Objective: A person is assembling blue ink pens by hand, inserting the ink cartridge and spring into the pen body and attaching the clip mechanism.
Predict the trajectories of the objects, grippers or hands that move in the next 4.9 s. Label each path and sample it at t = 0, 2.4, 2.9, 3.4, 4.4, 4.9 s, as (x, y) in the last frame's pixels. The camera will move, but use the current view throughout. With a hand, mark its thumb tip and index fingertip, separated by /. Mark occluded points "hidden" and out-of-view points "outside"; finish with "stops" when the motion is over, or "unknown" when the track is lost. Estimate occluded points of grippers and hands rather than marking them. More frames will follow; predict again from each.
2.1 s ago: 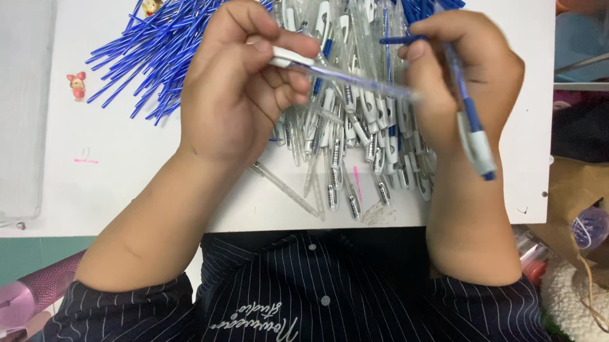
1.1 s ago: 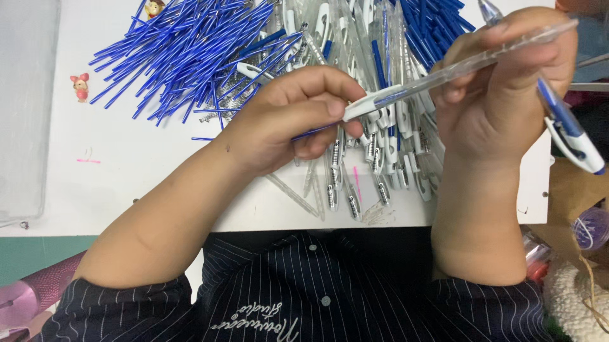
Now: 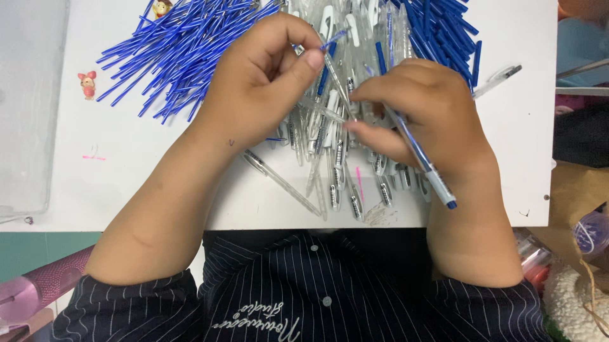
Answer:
clear pen with white clip: (415, 147) (389, 116) (453, 107) (379, 135) (323, 103) (323, 86)
right hand: (346, 126)/(356, 100) (356, 76)/(356, 76) (421, 33)/(422, 34) (360, 78)/(371, 24) (602, 86)/outside outside

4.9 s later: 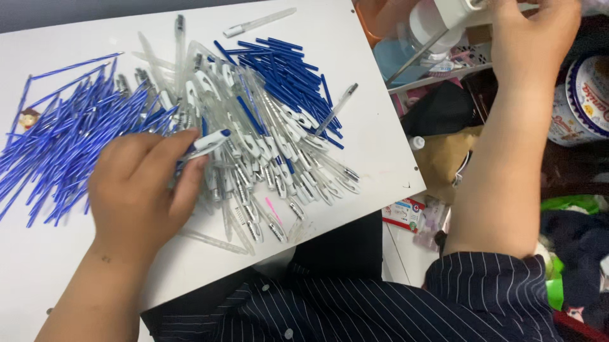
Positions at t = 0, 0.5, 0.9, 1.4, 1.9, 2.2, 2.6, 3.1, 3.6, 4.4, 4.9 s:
clear pen with white clip: (197, 150) (188, 147) (161, 169) (151, 140) (159, 154) (183, 162) (201, 162) (206, 159) (212, 155) (210, 174) (210, 155)
thin metal tool: hidden hidden (425, 90) (233, 128) (227, 157) (236, 135) (229, 164) (226, 171) (226, 168) (255, 141) (226, 173)
left hand: (200, 154)/(192, 137) (190, 152)/(182, 135) (194, 165)/(186, 153) (187, 151)/(193, 148) (193, 157)/(201, 137) (189, 168)/(202, 132) (194, 172)/(221, 129) (201, 170)/(220, 127) (209, 172)/(208, 128) (196, 163)/(234, 150) (201, 165)/(228, 139)
right hand: outside (490, 27)/(521, 2) (471, 101)/(475, 104) (269, 103)/(275, 105) (244, 173)/(227, 154) (254, 154)/(239, 141) (247, 176)/(227, 167) (243, 183)/(220, 171) (241, 178)/(219, 171) (264, 155)/(247, 151) (239, 180)/(231, 188)

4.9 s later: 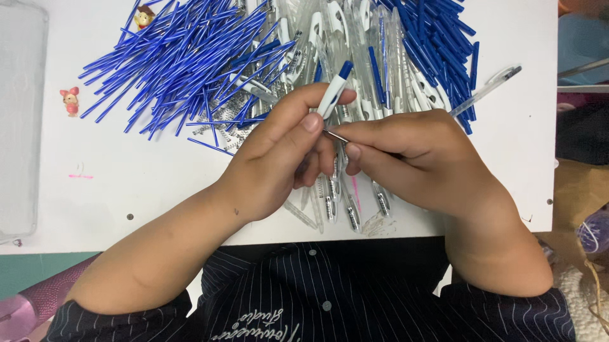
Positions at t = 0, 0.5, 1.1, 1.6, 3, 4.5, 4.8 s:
clear pen with white clip: (324, 109) (330, 117) (327, 112) (331, 114) (322, 124) (317, 117) (317, 120)
thin metal tool: (338, 137) (342, 132) (341, 131) (416, 100) (398, 75) (337, 125) (337, 127)
short dark blue pen plunger: hidden hidden hidden hidden (356, 80) (347, 71) (345, 74)
left hand: (316, 119)/(348, 95) (322, 141)/(334, 80) (318, 137)/(329, 80) (326, 131)/(348, 109) (313, 129)/(345, 84) (317, 135)/(337, 71) (316, 136)/(336, 71)
right hand: (350, 151)/(336, 157) (352, 146)/(335, 154) (351, 147)/(331, 147) (380, 141)/(364, 121) (398, 86)/(370, 64) (342, 140)/(330, 151) (344, 142)/(327, 148)

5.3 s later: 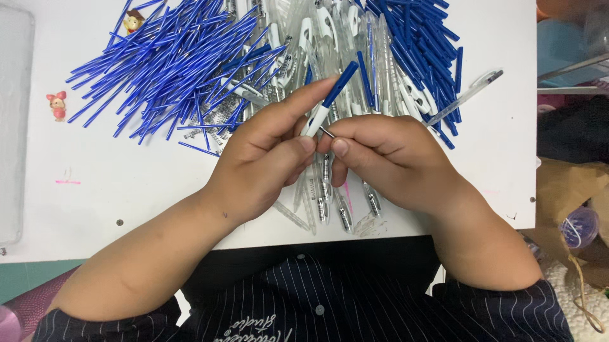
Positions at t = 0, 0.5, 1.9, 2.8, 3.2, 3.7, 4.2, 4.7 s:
clear pen with white clip: (312, 126) (309, 129) (306, 131) (459, 75) (494, 41) (487, 38) (450, 64) (442, 69)
thin metal tool: (328, 134) (326, 136) (454, 40) (498, 73) (495, 95) (489, 94) (499, 45) (484, 54)
blue ink cartridge: hidden hidden hidden (343, 133) (332, 110) (252, 52) hidden hidden
left hand: (311, 144)/(331, 82) (305, 146)/(329, 82) (282, 103)/(276, 71) (329, 145)/(342, 135) (313, 128)/(325, 115) (244, 68)/(247, 60) (252, 98)/(228, 113) (196, 91)/(223, 77)
right hand: (335, 146)/(325, 162) (336, 149)/(321, 158) (414, 53)/(419, 38) (517, 59)/(471, 55) (577, 17)/(518, 20) (543, 12)/(501, 23) (457, 41)/(453, 50) (440, 53)/(441, 56)

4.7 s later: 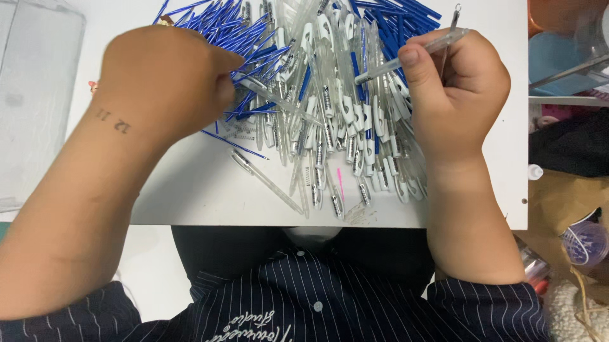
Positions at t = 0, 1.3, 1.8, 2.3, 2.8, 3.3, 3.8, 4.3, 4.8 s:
clear pen with white clip: (411, 57) hidden (290, 63) (290, 63) (290, 63) (290, 63) (290, 63) (290, 63) (320, 54)
thin metal tool: (448, 46) (394, 79) hidden hidden hidden hidden hidden hidden hidden
left hand: (209, 77)/(233, 69) (147, 43)/(147, 24) unknown
right hand: (411, 44)/(414, 49) (397, 95)/(368, 51) outside outside outside (433, 49)/(430, 53) (518, 31)/(509, 39) (331, 87)/(336, 83) (303, 77)/(323, 77)

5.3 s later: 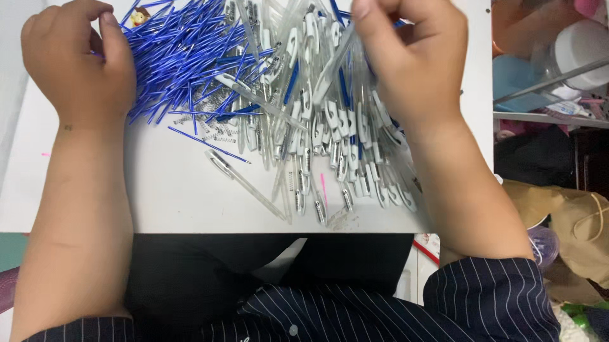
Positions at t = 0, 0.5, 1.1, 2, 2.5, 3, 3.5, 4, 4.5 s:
clear pen with white clip: (341, 52) (357, 49) (304, 78) (202, 56) (157, 28) (181, 36) (217, 54) (223, 65) (169, 18)
small metal spring: hidden hidden hidden hidden hidden hidden (260, 37) (247, 54) hidden
left hand: (107, 24)/(112, 19) (83, 13)/(91, 4) (264, 106)/(246, 48) (226, 71)/(231, 53) (190, 35)/(185, 4) (210, 43)/(211, 17) (241, 73)/(246, 38) (245, 80)/(256, 48) (199, 33)/(199, 5)
right hand: (361, 4)/(373, 36) (393, 11)/(393, 14) (350, 56)/(357, 55) (270, 90)/(289, 74) (253, 86)/(244, 74) (247, 78)/(244, 75) (271, 38)/(259, 29) (257, 57)/(244, 41) (249, 68)/(228, 54)

